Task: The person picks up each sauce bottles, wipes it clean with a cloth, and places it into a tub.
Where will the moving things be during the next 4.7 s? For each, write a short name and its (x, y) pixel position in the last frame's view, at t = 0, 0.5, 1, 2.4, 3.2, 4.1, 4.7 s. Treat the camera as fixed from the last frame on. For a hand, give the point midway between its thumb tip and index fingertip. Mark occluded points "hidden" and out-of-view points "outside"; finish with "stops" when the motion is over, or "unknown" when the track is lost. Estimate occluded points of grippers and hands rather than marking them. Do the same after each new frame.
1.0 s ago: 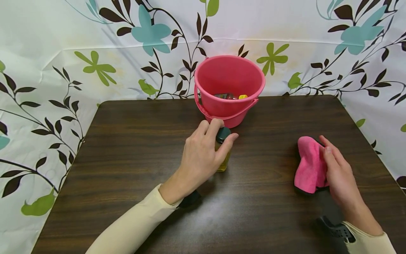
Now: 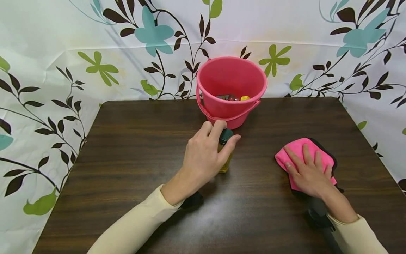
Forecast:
bottle of yellow oil with dark green cap: (225, 152) (223, 151) (221, 154) (221, 150) (222, 149) (220, 148) (206, 142)
pink cloth with black trim: (305, 163) (304, 165) (301, 170) stops
left hand: (226, 136) (225, 136) (224, 137) (223, 138) (223, 138) (220, 137) (202, 128)
right hand: (279, 156) (279, 149) (279, 120) (242, 85) (244, 92) stops

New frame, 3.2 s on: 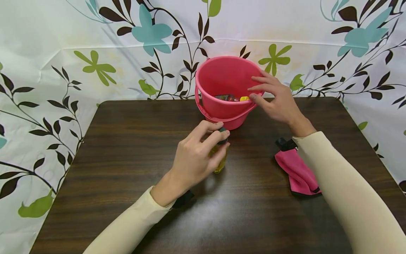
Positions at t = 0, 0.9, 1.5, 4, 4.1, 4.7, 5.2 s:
bottle of yellow oil with dark green cap: (220, 151) (219, 150) (204, 144) hidden (212, 52) (225, 64) (225, 86)
left hand: (222, 139) (219, 139) (200, 130) unknown

